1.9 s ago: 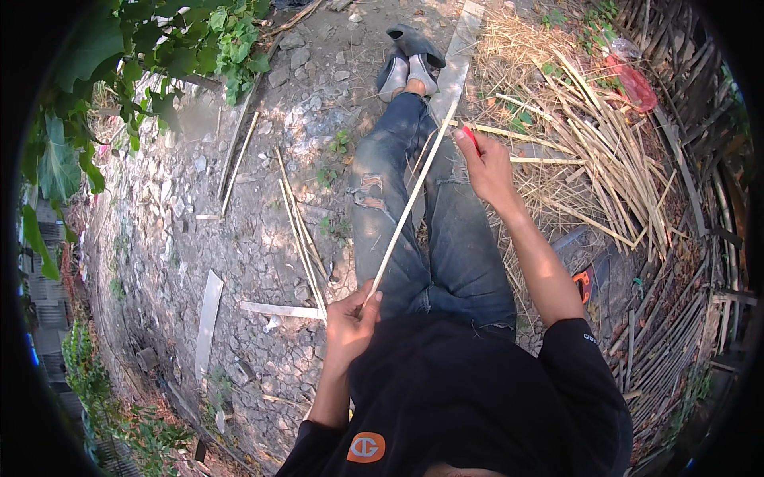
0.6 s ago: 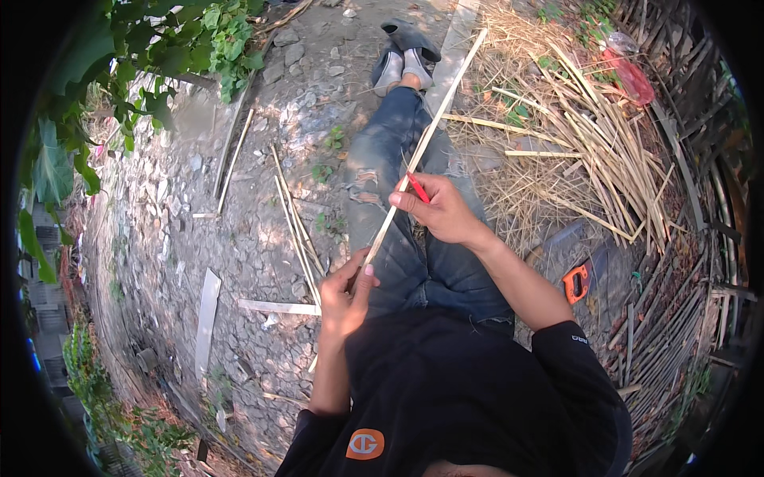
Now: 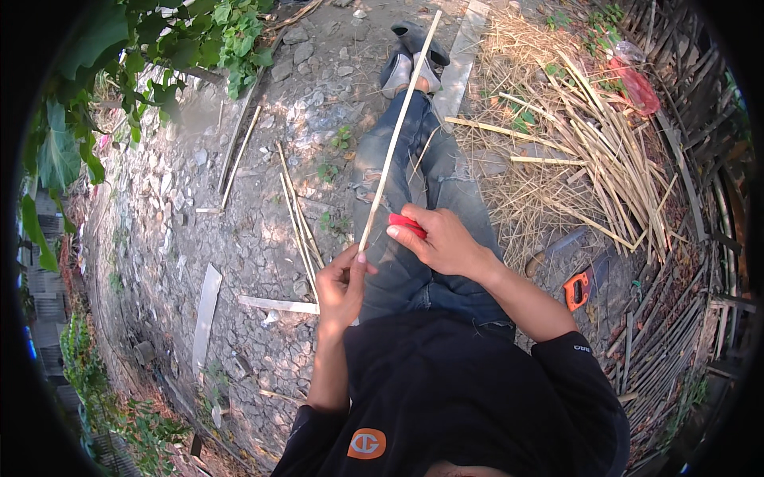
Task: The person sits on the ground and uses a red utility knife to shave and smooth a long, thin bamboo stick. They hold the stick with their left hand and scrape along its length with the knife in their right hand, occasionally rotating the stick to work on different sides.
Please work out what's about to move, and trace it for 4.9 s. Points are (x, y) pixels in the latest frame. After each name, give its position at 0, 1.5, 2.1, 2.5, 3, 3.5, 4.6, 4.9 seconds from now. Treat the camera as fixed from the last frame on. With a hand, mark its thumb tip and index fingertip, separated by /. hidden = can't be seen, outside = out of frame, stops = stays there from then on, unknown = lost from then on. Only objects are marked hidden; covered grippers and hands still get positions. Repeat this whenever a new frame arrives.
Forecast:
long thin bamboo stick: (395, 138) (390, 148) (398, 147) (432, 161) (434, 148) (510, 111) (426, 154) (425, 149)
red utility knife: (408, 225) (401, 241) (452, 188) (434, 201) (429, 208) (510, 135) (440, 190) (403, 254)
left hand: (362, 255)/(368, 246) (368, 261)/(370, 250) (362, 268)/(357, 253) (375, 264)/(369, 250) (378, 262)/(370, 247) (368, 251)/(351, 228) (384, 264)/(387, 254) (381, 262)/(380, 249)
right hand: (392, 233)/(408, 233) (387, 239)/(381, 225) (416, 194)/(434, 199) (405, 202)/(400, 200) (399, 212)/(392, 209) (491, 117)/(485, 120) (426, 206)/(442, 197) (396, 262)/(418, 257)

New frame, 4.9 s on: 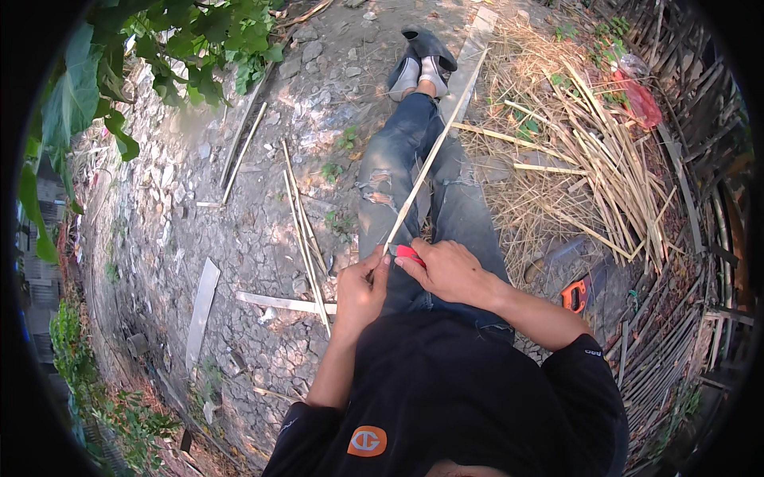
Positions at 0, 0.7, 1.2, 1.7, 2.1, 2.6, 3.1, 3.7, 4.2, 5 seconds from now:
long thin bamboo stick: (434, 151) (415, 141) (397, 147) (380, 143) (394, 156) (393, 151) (439, 169) (411, 142) (425, 160) (416, 164)
red utility knife: (408, 254) (399, 229) (391, 233) (377, 234) (385, 239) (378, 248) (449, 177) (416, 232) (404, 231) (523, 170)
left hand: (386, 261)/(385, 249) (373, 259)/(379, 247) (360, 264)/(354, 249) (358, 262)/(366, 252) (363, 273)/(368, 262) (360, 275)/(361, 262) (366, 311)/(382, 299) (372, 268)/(371, 252) (373, 275)/(371, 263) (373, 275)/(380, 265)
right hand: (401, 261)/(423, 258) (388, 239)/(409, 227) (382, 244)/(406, 232) (367, 245)/(387, 240) (375, 248)/(398, 238) (370, 260)/(394, 253) (437, 174)/(448, 180) (388, 240)/(401, 216) (396, 235)/(404, 229) (500, 151)/(505, 167)

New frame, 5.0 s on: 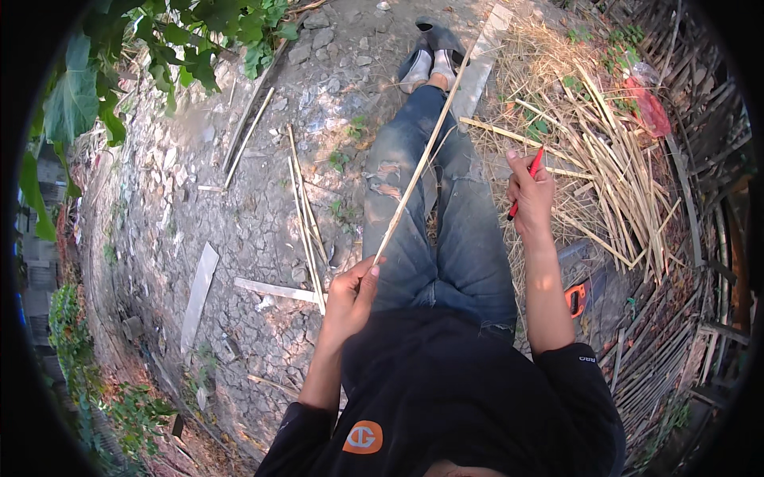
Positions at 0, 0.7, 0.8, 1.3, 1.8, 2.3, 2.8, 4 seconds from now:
long thin bamboo stick: (425, 157) (452, 147) (442, 147) (438, 156) (433, 144) (434, 151) (436, 144) (443, 138)
red utility knife: (532, 171) (437, 214) (431, 219) (413, 239) (416, 224) (400, 261) (412, 245) (437, 204)
left hand: (376, 269)/(383, 259) (392, 262)/(400, 251) (390, 260)/(397, 245) (384, 268)/(384, 256) (380, 263)/(381, 254) (377, 273)/(379, 262) (381, 264)/(379, 251) (378, 259)/(377, 251)
right hand: (511, 150)/(515, 166) (410, 221)/(407, 221) (409, 225)/(416, 224) (407, 240)/(430, 239) (403, 237)/(430, 232) (397, 257)/(423, 248) (403, 247)/(426, 245) (408, 208)/(422, 199)

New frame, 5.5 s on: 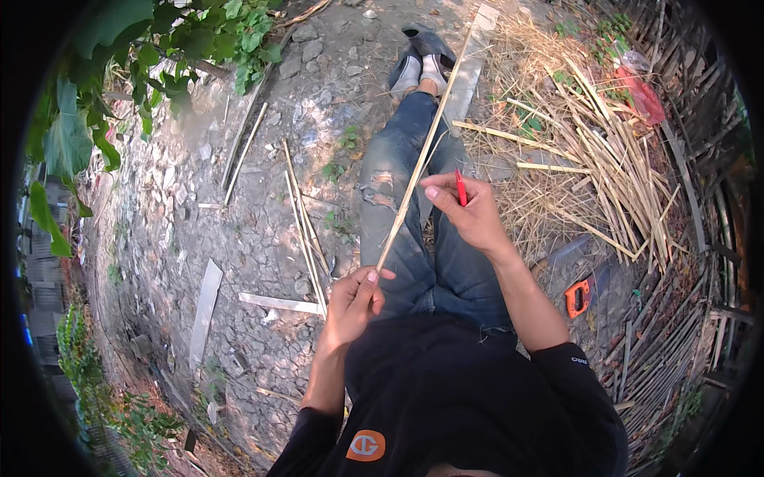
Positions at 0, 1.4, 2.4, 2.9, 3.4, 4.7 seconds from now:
long thin bamboo stick: (426, 145) (442, 214) (437, 223) (438, 224) (437, 225) (552, 161)
red utility knife: (461, 191) (468, 193) (463, 201) (463, 202) (462, 203) (587, 166)
left hand: (371, 271)/(389, 276) (342, 263)/(333, 260) (334, 260)/(338, 257) (334, 260)/(340, 258) (328, 260)/(333, 257) (429, 290)/(446, 285)
right hand: (428, 191)/(426, 187) (438, 204)/(467, 215) (432, 210)/(458, 222) (433, 211)/(455, 224) (433, 212)/(457, 224) (556, 146)/(546, 163)

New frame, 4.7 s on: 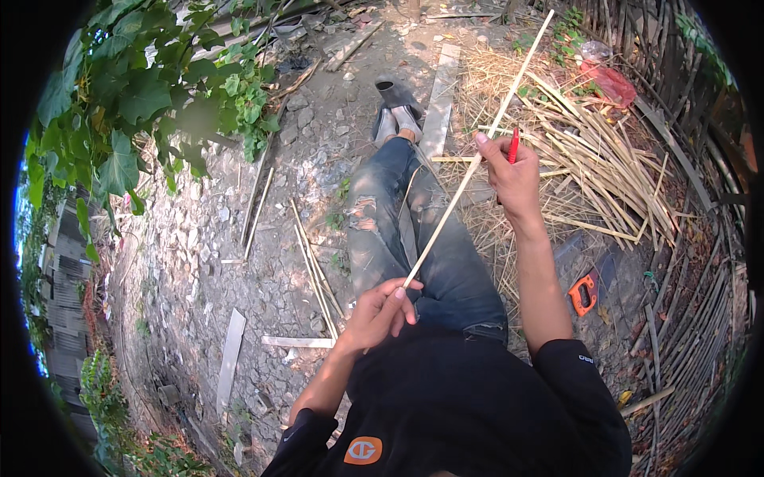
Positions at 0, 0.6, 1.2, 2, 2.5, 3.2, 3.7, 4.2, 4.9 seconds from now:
long thin bamboo stick: (480, 156) (467, 146) (437, 128) (310, 83) (539, 17) (390, 164) (366, 206) (374, 142) (381, 156)
red utility knife: (513, 150) (481, 175) (443, 177) (464, 187) (558, 121) (509, 117) (400, 131) (427, 78) (425, 79)
left hand: (401, 288)/(419, 284) (422, 283)/(441, 290) (417, 267)/(423, 251) (323, 278)/(298, 259) (340, 255)/(329, 232) (395, 208)/(396, 168) (391, 167)/(387, 147) (382, 117)/(389, 111) (390, 145)/(391, 136)
right hand: (477, 142)/(477, 160) (442, 176)/(442, 190) (407, 184)/(407, 177) (462, 192)/(468, 187) (539, 134)/(537, 133) (520, 112)/(508, 110) (415, 121)/(401, 115) (417, 79)/(434, 90) (412, 84)/(429, 94)

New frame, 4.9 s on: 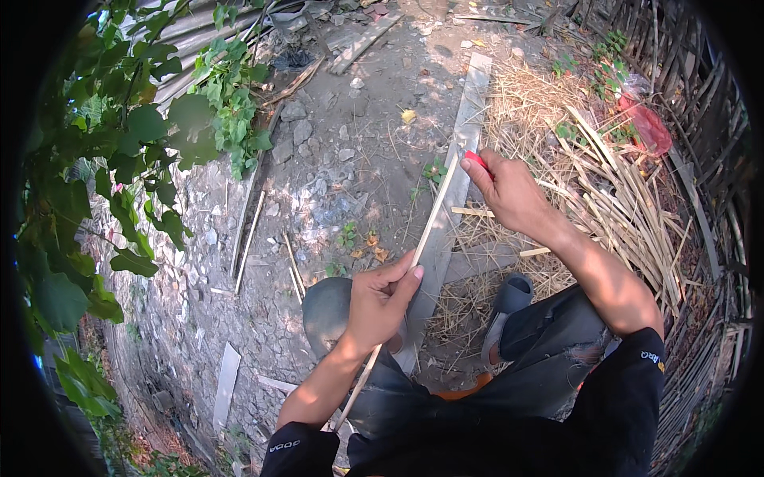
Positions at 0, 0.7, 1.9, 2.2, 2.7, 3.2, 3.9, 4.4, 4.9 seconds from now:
long thin bamboo stick: (406, 284) (406, 278) (398, 287) (378, 281) (462, 272) (495, 353) (468, 350) (476, 349) (506, 341)
red utility knife: (476, 161) hidden (467, 153) (490, 164) (595, 125) (579, 334) (562, 325) (548, 330) (499, 359)
left hand: (419, 272)/(419, 248) (414, 277)/(419, 255) (403, 279)/(413, 259) (382, 276)/(393, 255) (418, 329)/(435, 285) (378, 406)/(386, 397) (359, 402)/(370, 394) (366, 405)/(374, 398) (431, 391)/(442, 377)
right hand: (458, 172)/(477, 180) (495, 124)/(506, 150) (467, 154)/(481, 175) (472, 165)/(492, 186) (565, 107)/(561, 135) (579, 333)/(569, 331) (563, 324)/(559, 326) (548, 331)/(543, 334) (492, 364)/(496, 360)

